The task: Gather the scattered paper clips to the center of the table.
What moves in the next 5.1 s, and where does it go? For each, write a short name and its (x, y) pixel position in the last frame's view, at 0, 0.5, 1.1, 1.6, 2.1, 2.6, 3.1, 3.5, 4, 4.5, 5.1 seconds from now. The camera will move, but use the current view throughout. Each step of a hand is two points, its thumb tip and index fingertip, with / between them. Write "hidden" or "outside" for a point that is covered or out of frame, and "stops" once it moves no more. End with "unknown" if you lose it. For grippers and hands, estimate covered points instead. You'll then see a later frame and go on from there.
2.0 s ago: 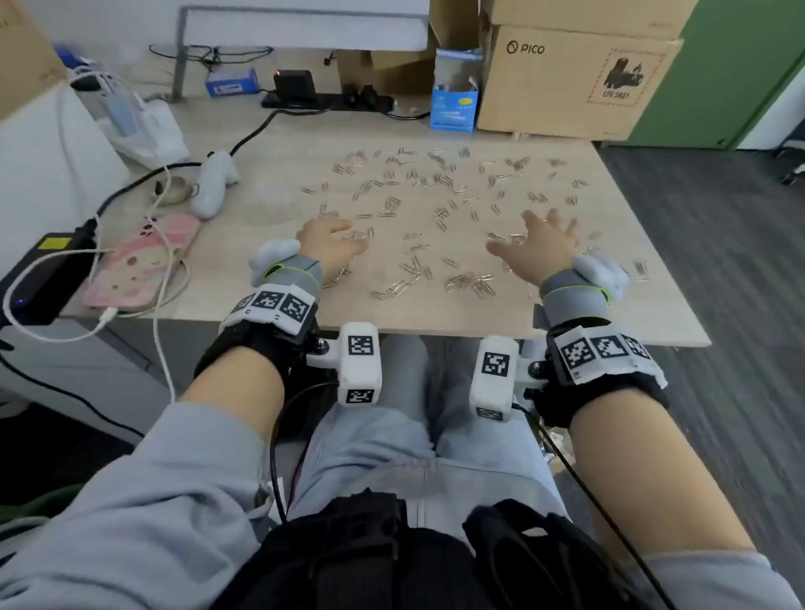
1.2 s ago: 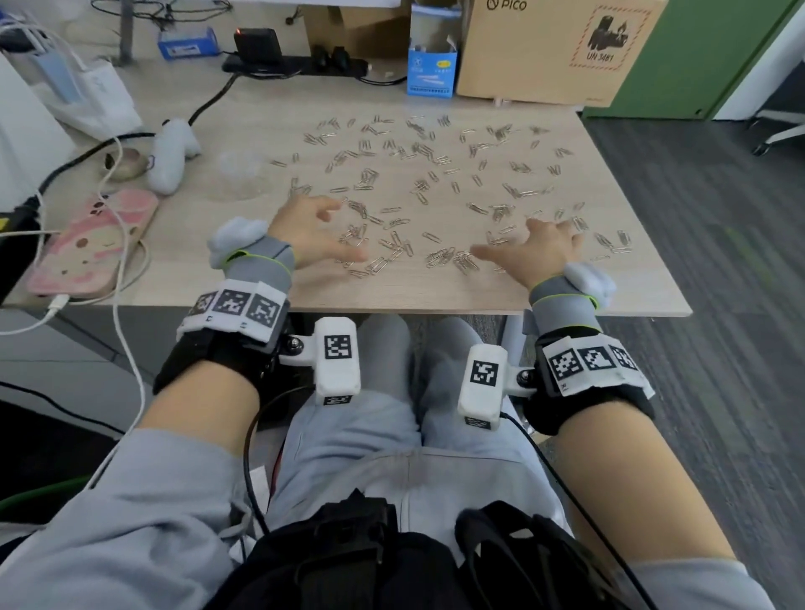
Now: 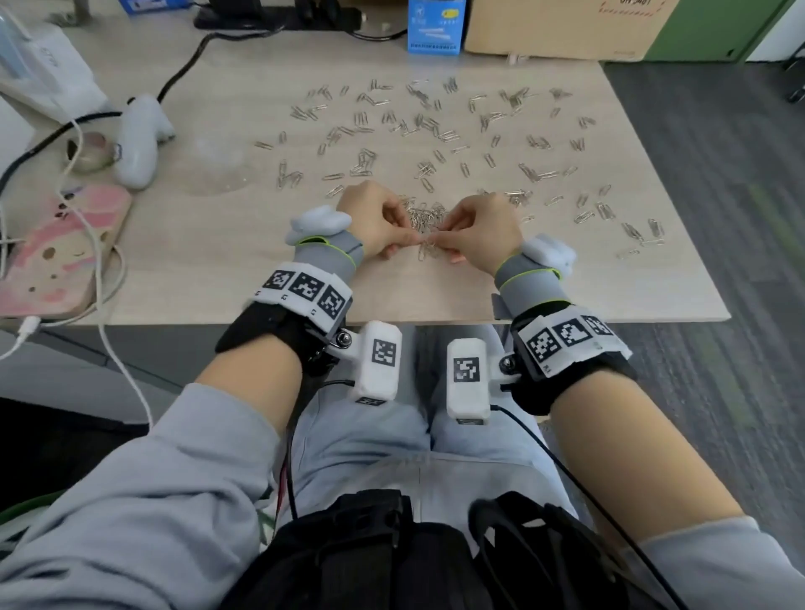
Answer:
bunch of metal paper clips: (425, 220) (451, 215) (487, 215) (465, 212) (419, 191) (411, 190) (422, 182) (432, 190) (429, 188) (424, 191) (431, 195)
left hand: (422, 240)/(407, 238) (457, 254)/(435, 236) (473, 251)/(462, 229) (456, 227)/(443, 207) (350, 169)/(332, 150) (404, 209)/(382, 166) (405, 205)/(399, 180) (370, 166)/(363, 143) (382, 151)/(376, 133) (372, 149)/(340, 129) (350, 122)/(318, 96)
right hand: (428, 240)/(443, 234) (585, 207)/(639, 188) (496, 216)/(508, 196) (482, 239)/(486, 203) (420, 243)/(428, 237) (429, 190)/(428, 186) (444, 196)/(445, 188) (546, 176)/(586, 171) (460, 159)/(480, 141) (442, 166)/(466, 141) (515, 139)/(561, 130)

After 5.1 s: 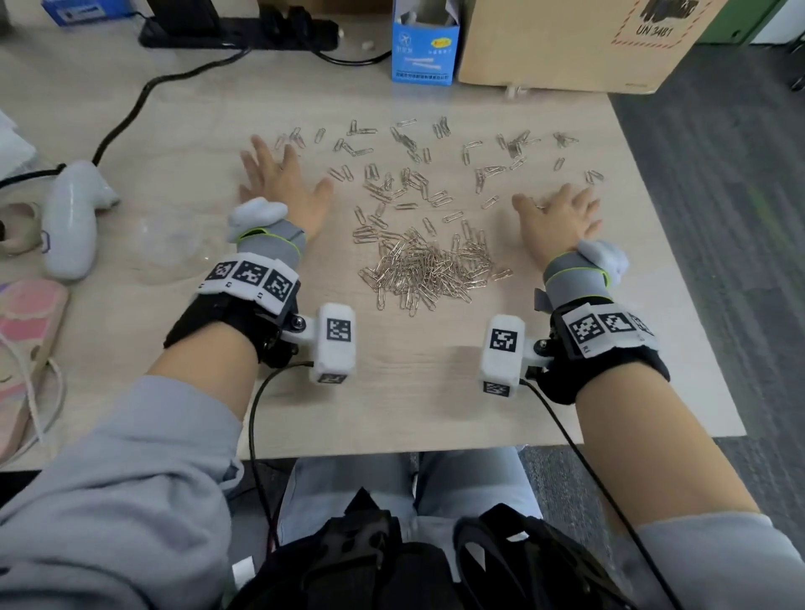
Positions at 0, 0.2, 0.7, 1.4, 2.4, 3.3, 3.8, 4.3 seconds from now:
left hand: (327, 180)/(289, 146) (351, 186)/(321, 153) (362, 158)/(335, 120) (368, 142)/(347, 110) (424, 137)/(423, 114) (392, 195)/(403, 179) (415, 226)/(416, 198) (401, 311)/(362, 239)
right hand: (516, 201)/(567, 186) (482, 201)/(515, 181) (544, 159)/(563, 150) (498, 140)/(525, 123) (448, 140)/(454, 112) (450, 225)/(428, 218) (435, 252)/(423, 219) (452, 278)/(486, 237)

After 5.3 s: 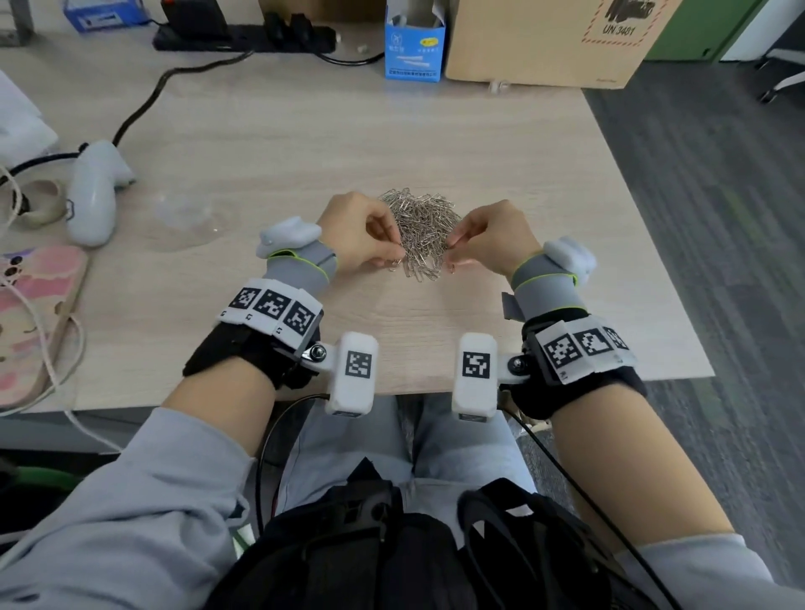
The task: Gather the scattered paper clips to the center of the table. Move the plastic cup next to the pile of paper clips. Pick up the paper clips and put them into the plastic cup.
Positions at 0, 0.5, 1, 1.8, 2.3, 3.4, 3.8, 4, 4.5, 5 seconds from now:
clear plastic cup: (186, 219) (192, 215) (294, 211) (340, 188) (331, 199) (312, 224) (312, 219) stops
bunch of metal paper clips: (421, 229) (398, 243) (398, 243) (398, 243) (398, 243) (398, 243) (398, 243) (398, 243) (439, 237) (427, 238)
left hand: (404, 256)/(397, 244) (236, 203)/(224, 175) (308, 232)/(283, 205) (368, 215)/(337, 174) (353, 233)/(338, 191) (328, 255)/(327, 211) (340, 247)/(321, 180) (377, 223)/(358, 165) (449, 250)/(443, 213) (432, 207)/(432, 197)
right hand: (448, 260)/(450, 247) (382, 231)/(381, 217) (366, 234)/(368, 220) (347, 198)/(360, 176) (312, 210)/(331, 193) (353, 190)/(340, 189) (383, 193)/(373, 191) (422, 196)/(418, 187) (469, 238)/(468, 225) (475, 216)/(472, 211)

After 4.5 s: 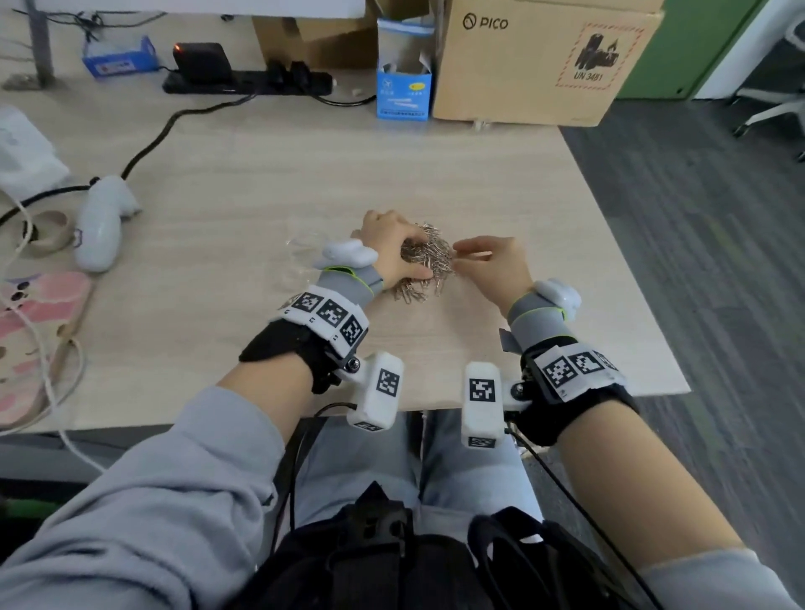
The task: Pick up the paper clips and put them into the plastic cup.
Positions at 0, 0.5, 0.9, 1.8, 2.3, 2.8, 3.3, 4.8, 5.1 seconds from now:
clear plastic cup: (307, 250) (307, 250) (307, 250) (307, 250) (307, 250) (307, 250) (307, 250) (301, 239) (319, 239)
bunch of metal paper clips: (425, 262) (414, 262) (430, 259) (485, 255) (464, 251) (463, 245) (462, 246) (365, 234) (353, 231)
left hand: (435, 273)/(428, 239) (418, 234)/(417, 224) (464, 230)/(468, 217) (435, 255)/(437, 243) (463, 238)/(466, 226) (438, 247)/(434, 219) (413, 263)/(411, 250) (332, 268)/(316, 224) (345, 268)/(329, 217)
right hand: (453, 262)/(452, 249) (458, 241)/(455, 237) (470, 216)/(448, 221) (492, 227)/(475, 231) (473, 229)/(454, 230) (470, 230)/(454, 226) (468, 223)/(452, 223) (362, 221)/(339, 216) (352, 211)/(328, 214)

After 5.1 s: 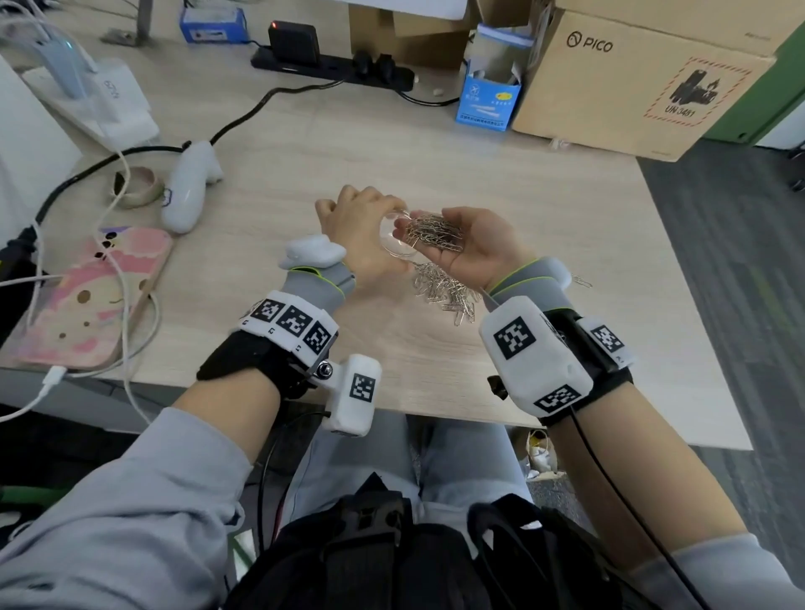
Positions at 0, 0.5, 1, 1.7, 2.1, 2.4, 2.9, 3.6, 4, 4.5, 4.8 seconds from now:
clear plastic cup: (399, 235) (393, 236) (383, 247) (388, 244) stops
bunch of metal paper clips: (434, 233) (399, 236) (383, 248) (480, 277) (496, 274) (494, 270) (488, 274) (556, 265) (569, 277) (558, 280) (542, 274)
left hand: (420, 268)/(410, 215) (425, 268)/(405, 220) (414, 272)/(397, 229) (472, 257)/(459, 215) (499, 306)/(478, 253) (503, 295)/(481, 248) (497, 258)/(494, 250) (565, 241)/(565, 231) (520, 310)/(521, 265) (505, 263)/(503, 253) (556, 256)/(559, 243)
right hand: (437, 213)/(413, 212) (427, 189)/(404, 212) (410, 199)/(387, 211) (532, 252)/(524, 240) (519, 283)/(508, 272) (532, 268)/(533, 258) (544, 266)/(534, 259) (558, 245)/(548, 241) (569, 254)/(560, 248) (561, 261)/(546, 255) (545, 251)/(533, 243)

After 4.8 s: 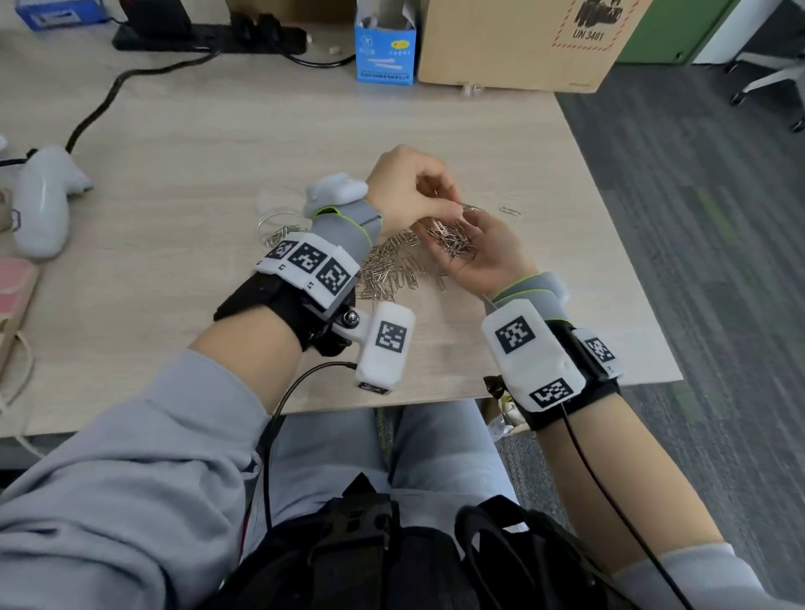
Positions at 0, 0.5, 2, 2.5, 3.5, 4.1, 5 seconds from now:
bunch of metal paper clips: (450, 238) (455, 234) (432, 237) (381, 219) (269, 224) (262, 235) (409, 253)
left hand: (463, 216)/(463, 202) (431, 227)/(435, 198) (439, 229)/(443, 207) (320, 193)/(310, 190) (306, 250)/(291, 211) (311, 258)/(279, 221) (406, 220)/(392, 190)
right hand: (456, 212)/(438, 206) (453, 211)/(431, 207) (430, 207)/(416, 199) (383, 199)/(358, 195) (306, 167)/(282, 204) (275, 178)/(256, 200) (470, 218)/(470, 223)

